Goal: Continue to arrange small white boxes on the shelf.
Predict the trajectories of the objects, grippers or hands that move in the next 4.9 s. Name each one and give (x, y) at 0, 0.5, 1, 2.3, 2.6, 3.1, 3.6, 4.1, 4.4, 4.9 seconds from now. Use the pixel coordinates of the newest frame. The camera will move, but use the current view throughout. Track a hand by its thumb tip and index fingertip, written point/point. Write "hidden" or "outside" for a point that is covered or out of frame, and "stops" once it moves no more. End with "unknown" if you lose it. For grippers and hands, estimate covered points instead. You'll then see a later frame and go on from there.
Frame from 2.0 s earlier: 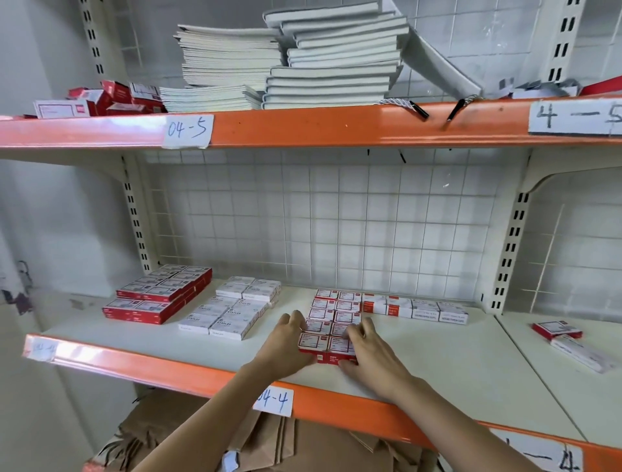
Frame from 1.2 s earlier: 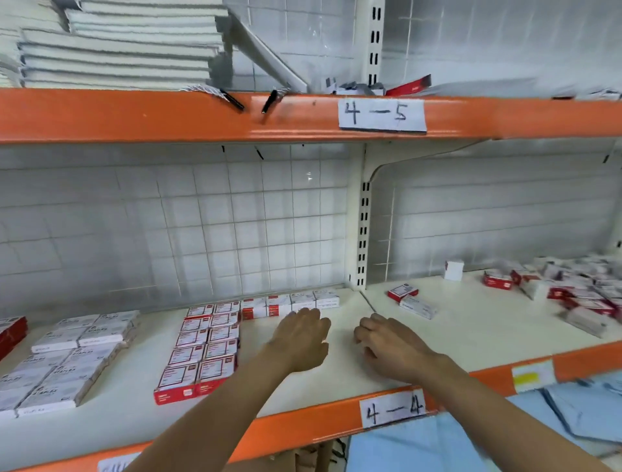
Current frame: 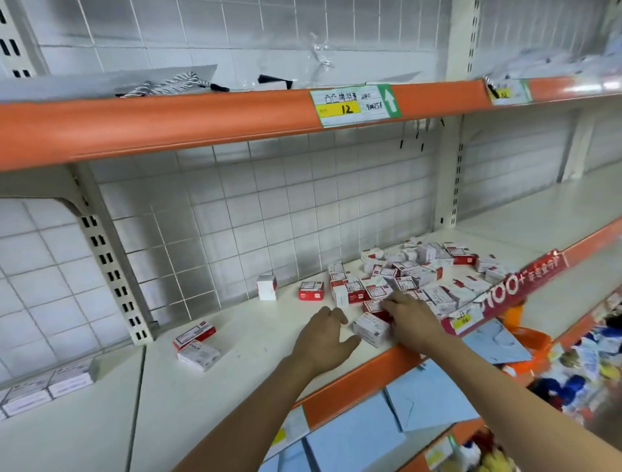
red and white small box: (376, 308) (364, 316) (356, 326) (321, 339) (284, 353) (145, 388) outside outside outside outside
red and white small box: (379, 292) (379, 292) (376, 295) (356, 329) (319, 337) (194, 369) (18, 471) outside outside outside
white staples box: (370, 329) (345, 326) hidden (306, 323) stops
left hand: (363, 332)/(347, 312) (357, 333)/(337, 316) (350, 323)/(343, 298) (323, 343)/(313, 325) (278, 358)/(274, 338) (142, 402)/(136, 376) outside outside outside outside
right hand: (390, 316)/(377, 298) (378, 318)/(363, 306) (393, 296)/(378, 279) (355, 335)/(348, 319) (317, 348)/(305, 327) (194, 382)/(179, 356) outside/(2, 456) outside outside outside

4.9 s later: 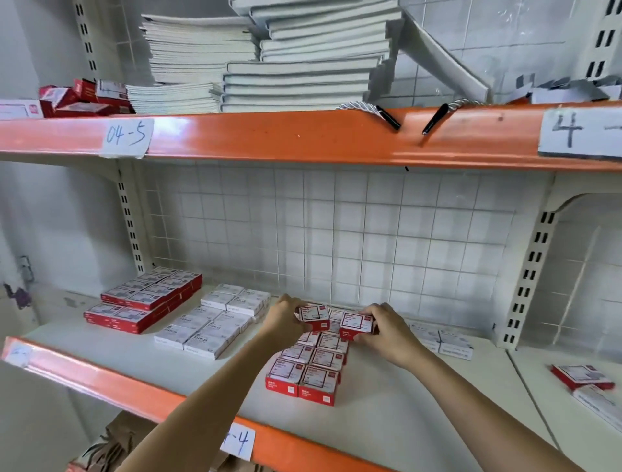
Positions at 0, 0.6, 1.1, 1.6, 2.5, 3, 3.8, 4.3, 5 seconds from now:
red and white small box: (357, 326) (345, 313) stops
left hand: (312, 322)/(309, 306) (310, 309)/(309, 292) (312, 309)/(312, 292) (346, 329)/(351, 318) outside outside outside outside outside
right hand: (353, 333)/(357, 310) (347, 313)/(348, 297) (346, 311)/(347, 295) (376, 340)/(366, 325) outside outside outside outside outside

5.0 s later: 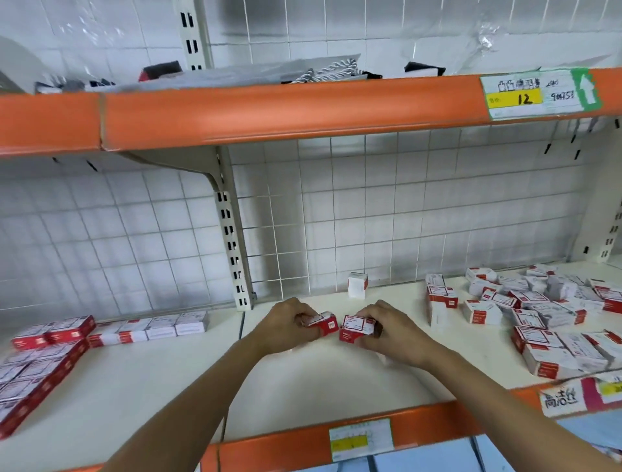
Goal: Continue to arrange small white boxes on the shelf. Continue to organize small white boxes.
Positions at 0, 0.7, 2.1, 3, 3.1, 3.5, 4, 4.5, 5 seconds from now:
red and white small box: (323, 324) (109, 356) (17, 349) (8, 352) stops
red and white small box: (357, 329) (168, 351) (53, 342) stops
white small box with red corner: (437, 313) (437, 313) (437, 313) (437, 313) (437, 313) (437, 313) (437, 313) (437, 305) (433, 331)
left hand: (323, 329)/(320, 317) (106, 363)/(107, 338) (17, 355)/(14, 334) (120, 349)/(129, 334) (159, 340)/(166, 326) (316, 336)/(315, 331) (431, 322)/(420, 313) (439, 310)/(421, 301) (438, 339)/(425, 315)
right hand: (351, 339)/(350, 315) (161, 362)/(166, 333) (53, 345)/(73, 321) (166, 349)/(159, 338) (203, 343)/(196, 332) (370, 342)/(363, 327) (496, 343)/(487, 324) (493, 326)/(484, 308) (493, 321)/(479, 290)

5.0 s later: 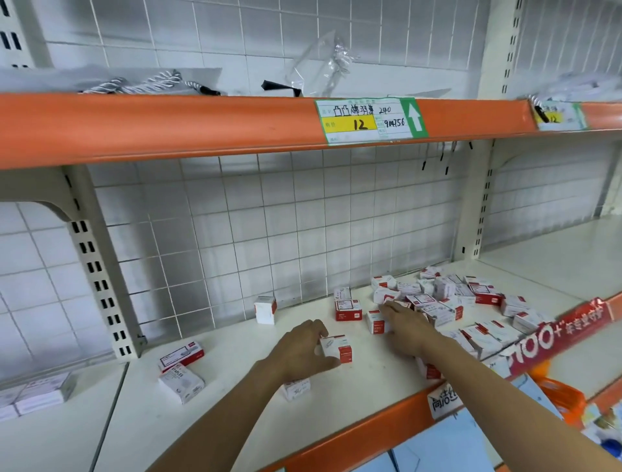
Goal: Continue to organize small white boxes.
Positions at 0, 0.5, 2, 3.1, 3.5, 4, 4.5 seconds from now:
white small box with red corner: (336, 349) (322, 347) (320, 350) (247, 360) (133, 395) outside outside
white small box with red corner: (378, 321) (371, 343) (359, 354) (312, 353) (191, 379) (15, 462) outside
left hand: (340, 358)/(329, 334) (323, 357)/(311, 336) (318, 358)/(315, 334) (245, 371)/(236, 343) (130, 411)/(121, 380) outside outside
right hand: (391, 328)/(378, 300) (375, 354)/(364, 327) (357, 367)/(350, 338) (300, 362)/(308, 334) (182, 394)/(171, 356) outside/(4, 437) outside

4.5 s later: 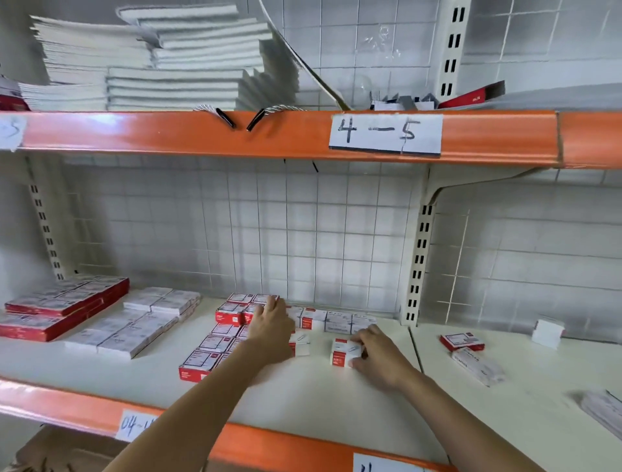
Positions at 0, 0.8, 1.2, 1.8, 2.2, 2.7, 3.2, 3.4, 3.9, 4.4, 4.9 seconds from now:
white small box with red corner: (299, 344) (286, 329) stops
white small box with red corner: (346, 352) (311, 333) (309, 332) stops
white small box with red corner: (547, 333) (547, 333) (547, 333) (547, 333) (547, 333) (554, 333) (562, 366) (567, 362) (543, 352) (449, 342) (303, 331)
red and white small box: outside outside outside outside outside outside outside outside (596, 359) (484, 348) (352, 340)
left hand: (290, 339)/(290, 324) (279, 321)/(284, 312) (332, 327)/(333, 322) (489, 363)/(485, 356) (567, 355)/(555, 333) (561, 339)/(548, 321) (563, 375)/(556, 347) (561, 374)/(566, 352) (534, 360)/(538, 337) (441, 354)/(432, 329) (301, 343)/(297, 316)
right hand: (346, 355)/(346, 331) (310, 332)/(314, 317) (372, 348)/(366, 332) (565, 384)/(554, 362) outside outside outside outside (591, 371)/(583, 344) (475, 360)/(469, 337) (343, 353)/(346, 326)

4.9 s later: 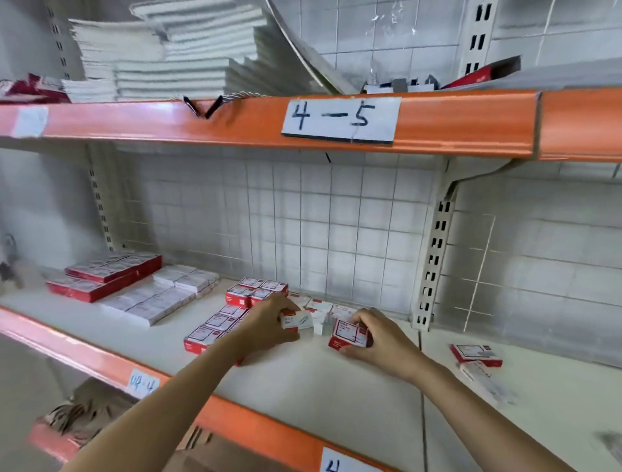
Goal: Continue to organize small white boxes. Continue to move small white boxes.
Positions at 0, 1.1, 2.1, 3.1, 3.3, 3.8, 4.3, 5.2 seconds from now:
white small box with red corner: (296, 320) (247, 307) (265, 326) (282, 320) (282, 320) (282, 320) hidden hidden
red and white small box: (349, 336) (314, 339) (325, 341) (267, 315) (256, 310) (256, 310) hidden hidden
left hand: (298, 331)/(299, 305) (263, 315)/(269, 292) (281, 320)/(286, 307) (265, 302)/(271, 299) (314, 313)/(319, 308) (475, 375)/(479, 368) outside outside
right hand: (336, 347)/(345, 320) (303, 347)/(312, 323) (316, 347)/(323, 322) (295, 317)/(294, 302) (345, 337)/(340, 320) (538, 416)/(526, 386) outside outside

